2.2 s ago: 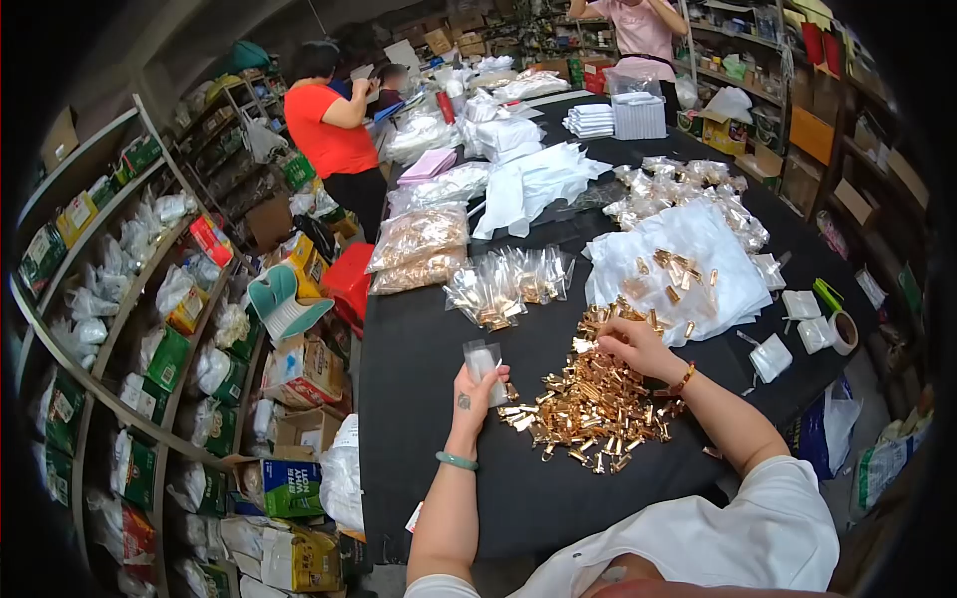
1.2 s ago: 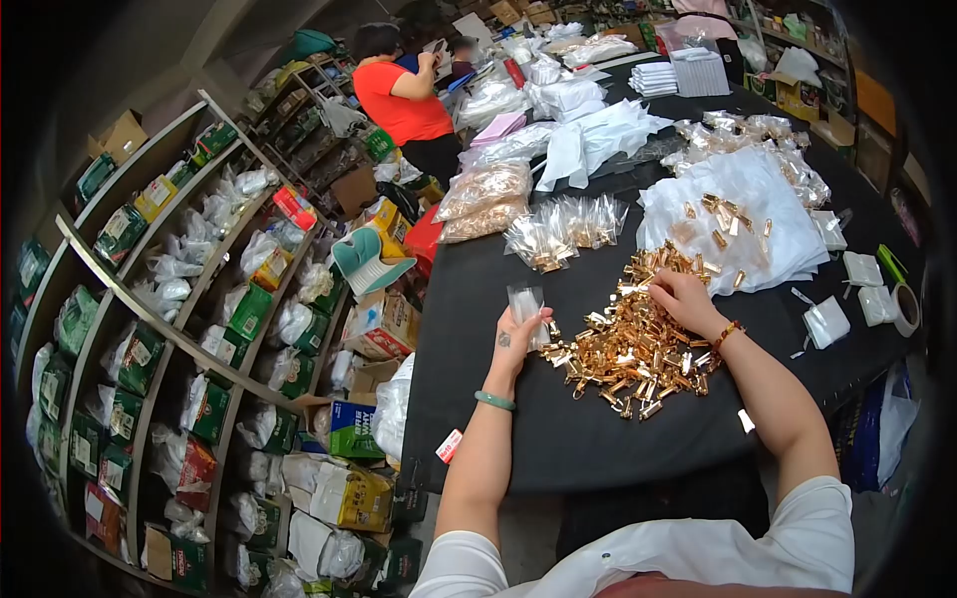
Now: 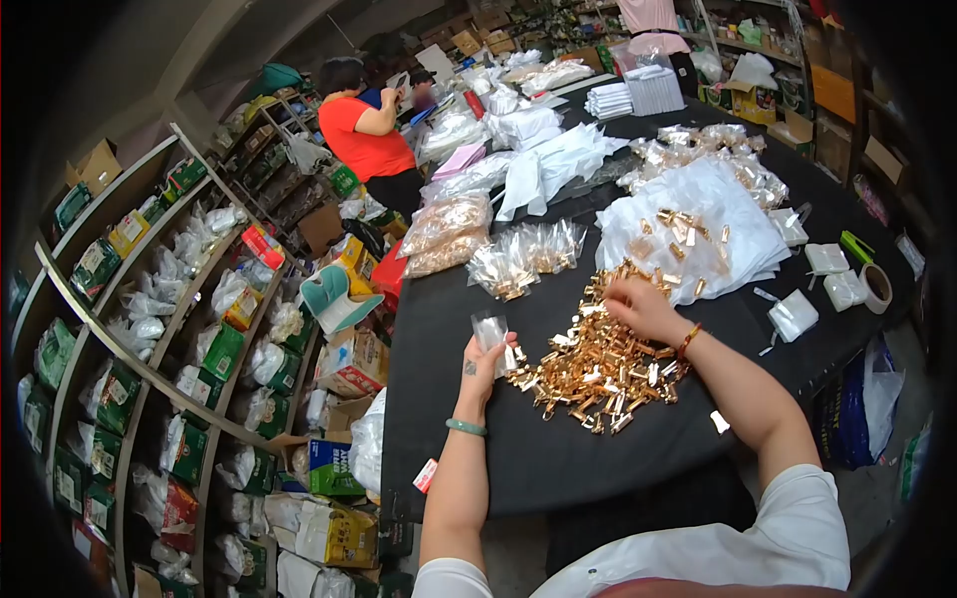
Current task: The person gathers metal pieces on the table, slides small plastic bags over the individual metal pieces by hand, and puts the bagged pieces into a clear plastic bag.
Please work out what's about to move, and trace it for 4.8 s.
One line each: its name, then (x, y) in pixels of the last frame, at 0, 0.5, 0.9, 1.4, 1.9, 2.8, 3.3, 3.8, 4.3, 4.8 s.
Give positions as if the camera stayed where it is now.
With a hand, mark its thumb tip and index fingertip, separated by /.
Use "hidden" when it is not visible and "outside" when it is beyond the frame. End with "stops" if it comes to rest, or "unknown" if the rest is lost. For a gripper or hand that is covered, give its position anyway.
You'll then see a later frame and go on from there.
pile of gold metal pieces: (601, 360) (601, 360) (603, 355) (575, 361) (581, 363) (573, 364) (578, 358) (575, 361) (574, 365) (564, 372)
left hand: (506, 344)/(504, 329) (501, 341)/(499, 328) (503, 341)/(501, 327) (506, 341)/(503, 328) (504, 342)/(502, 329) (502, 343)/(500, 330) (501, 345)/(500, 333) (498, 343)/(495, 331) (487, 336)/(483, 326) (495, 333)/(493, 326)
right hand: (610, 304)/(610, 299) (672, 408)/(657, 342) (674, 430)/(663, 362) (595, 379)/(584, 330) (573, 297)/(578, 282) (591, 337)/(590, 314) (639, 389)/(642, 345) (631, 367)/(637, 328) (590, 318)/(585, 293) (482, 312)/(488, 307)

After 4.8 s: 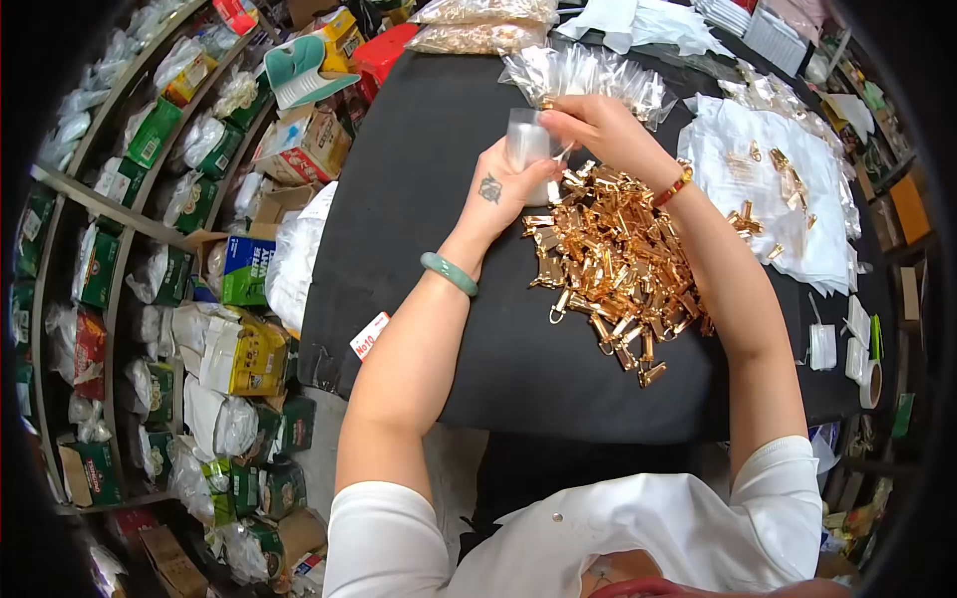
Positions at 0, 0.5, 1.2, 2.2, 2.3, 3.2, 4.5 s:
stack of small clear plastic bags: (528, 151) (520, 147) (522, 152) (531, 151) (531, 150) (505, 146) (529, 152)
gold metal piece: hidden (579, 176) (578, 109) (549, 160) (556, 165) hidden hidden
small clear plastic bag: hidden hidden hidden hidden hidden (532, 148) (560, 153)
left hand: (549, 160)/(547, 149) (558, 165)/(544, 152) (561, 168)/(542, 155) (566, 175)/(552, 154) (565, 171)/(551, 151) (542, 161)/(531, 149) (564, 177)/(548, 152)
right hand: (543, 122)/(547, 119) (589, 171)/(586, 159) (592, 110)/(583, 103) (573, 136)/(567, 125) (578, 123)/(572, 113) (555, 156)/(563, 148) (571, 135)/(571, 128)

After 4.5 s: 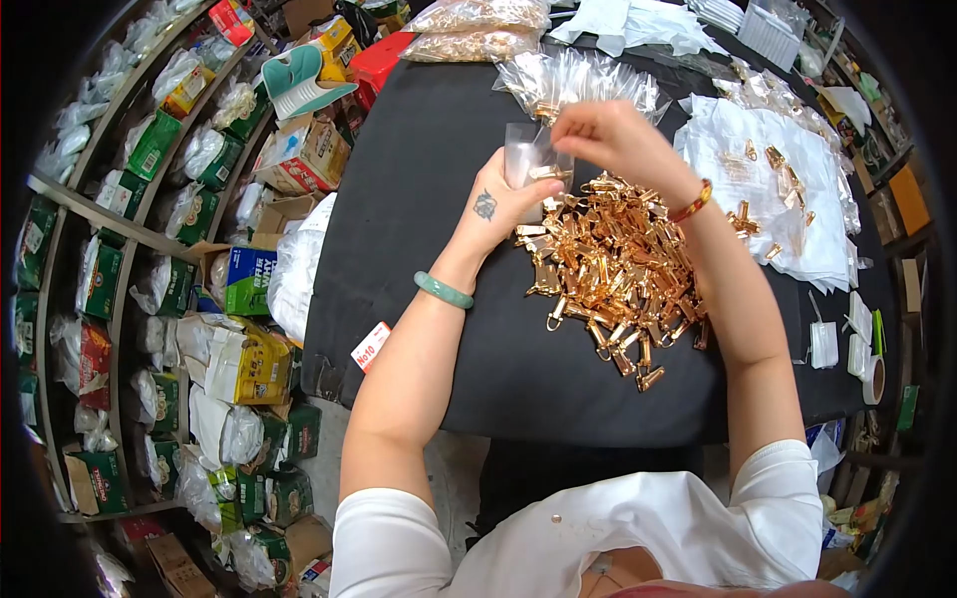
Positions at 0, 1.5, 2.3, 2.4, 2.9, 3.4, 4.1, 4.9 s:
gold metal piece: hidden (584, 129) (558, 158) (555, 160) (555, 171) (553, 170) (574, 173) hidden
small clear plastic bag: hidden (547, 169) (555, 169) (556, 172) (555, 176) (553, 175) (570, 150) (579, 135)
right hand: (563, 143)/(563, 136) (594, 129)/(594, 118) (561, 151)/(566, 136) (556, 155)/(560, 142) (557, 160)/(555, 149) (559, 168)/(555, 149) (576, 111)/(579, 106) (562, 153)/(569, 149)

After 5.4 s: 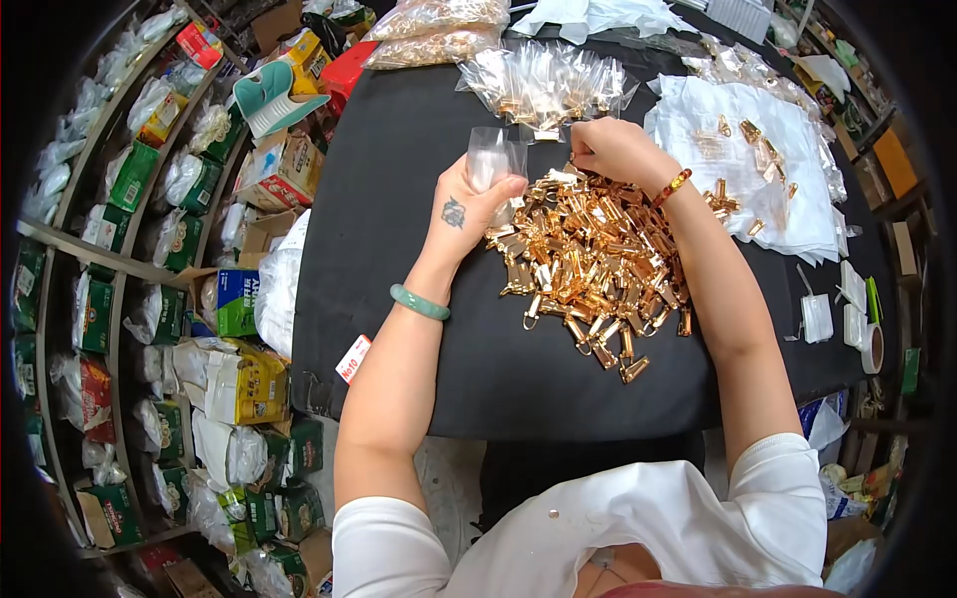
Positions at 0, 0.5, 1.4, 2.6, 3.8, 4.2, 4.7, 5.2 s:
gold metal piece: (571, 166) (527, 138) (524, 143) (549, 125) hidden hidden hidden hidden
small clear plastic bag: (516, 160) (524, 165) (523, 164) (545, 101) hidden hidden hidden hidden
gold metal piece: hidden hidden hidden hidden (550, 170) (539, 147) (538, 135) (521, 176)
left hand: (527, 181)/(511, 170) (531, 188)/(517, 169) (531, 186)/(512, 171) (502, 182)/(494, 166) (525, 189)/(507, 172) stops
right hand: (583, 159)/(584, 149) (525, 136)/(529, 118) (533, 132)/(533, 121) (525, 77)/(529, 69) (553, 162)/(557, 154) (548, 151)/(553, 145) (539, 122)/(543, 123) (520, 161)/(524, 154)

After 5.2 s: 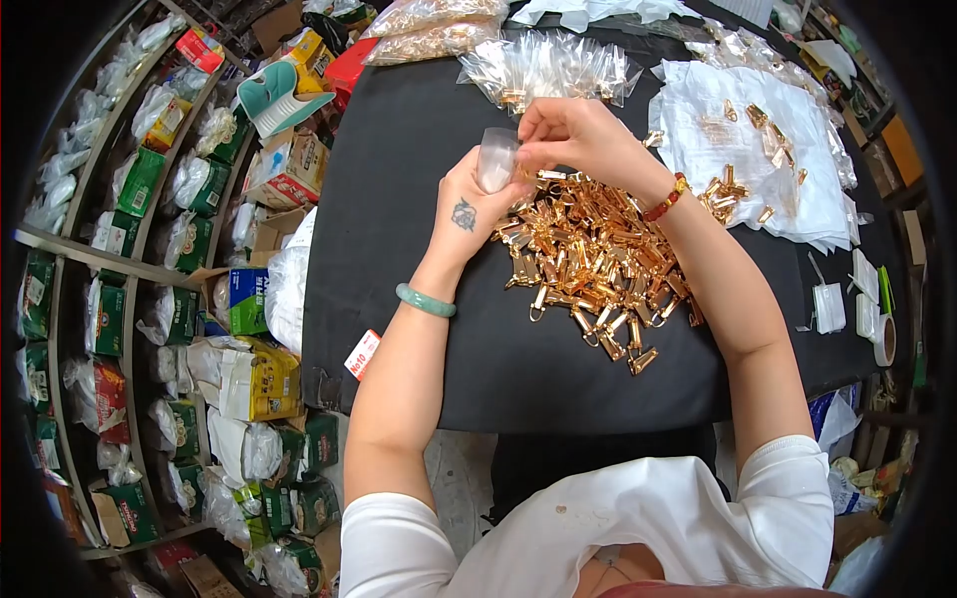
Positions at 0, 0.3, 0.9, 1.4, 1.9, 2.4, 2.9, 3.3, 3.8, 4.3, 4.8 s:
stack of small clear plastic bags: (496, 163) (492, 161) (469, 153) (461, 150) (469, 151) (475, 152) (479, 154) (478, 156) (477, 158) (466, 152) (461, 151)
gold metal piece: (523, 167) (533, 180) (530, 118) (511, 113) (489, 107) (489, 107) (489, 107) (489, 107) (489, 107) hidden hidden
small clear plastic bag: (522, 164) (531, 159) (515, 103) (467, 94) stops
gold metal piece: hidden hidden hidden hidden (572, 149) (488, 109) (493, 105) (478, 137) (513, 148) hidden hidden
small clear plastic bag: hidden hidden hidden (486, 146) (494, 145) (499, 148) (502, 149) (492, 150) (517, 130) hidden hidden
left hand: (532, 182)/(518, 162) (517, 181)/(505, 160) (486, 158)/(485, 148) (491, 157)/(485, 148) (505, 162)/(492, 154) (504, 163)/(492, 154) (507, 167)/(495, 153) (509, 167)/(497, 155) (498, 165)/(487, 154) stops
right hand: (522, 152)/(526, 145) (531, 130)/(534, 124) (532, 132)/(550, 111) (474, 125)/(499, 128) (578, 149)/(579, 140) (501, 97)/(505, 90) (507, 99)/(505, 83) (488, 131)/(482, 115) (519, 99)/(519, 95) (487, 133)/(499, 127) (545, 162)/(549, 150)

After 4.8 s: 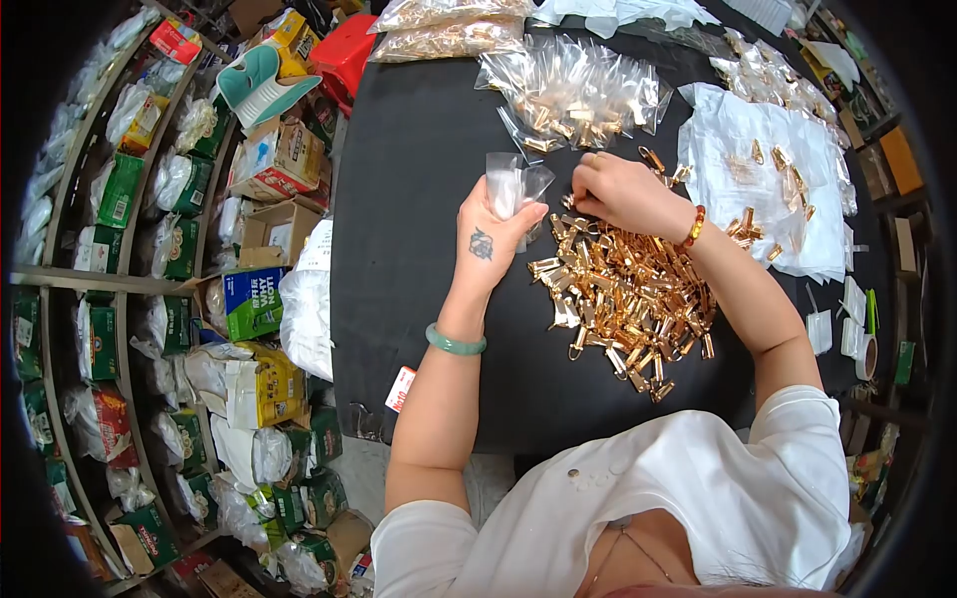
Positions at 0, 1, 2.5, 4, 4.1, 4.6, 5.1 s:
small clear plastic bag: (522, 133) (522, 133) (522, 133) (522, 133) (522, 133) (486, 126) (480, 131)
gold metal piece: (570, 200) (538, 196) hidden hidden hidden hidden hidden
gold metal piece: hidden hidden (564, 192) (581, 137) (585, 130) hidden hidden
small clear plastic bag: hidden hidden (536, 188) (586, 122) (591, 115) hidden hidden
right hand: (584, 200)/(589, 188) (563, 175)/(561, 161) (571, 202)/(564, 189) (593, 113)/(598, 100) (597, 114)/(608, 102) (533, 142)/(554, 130) (557, 210)/(564, 201)

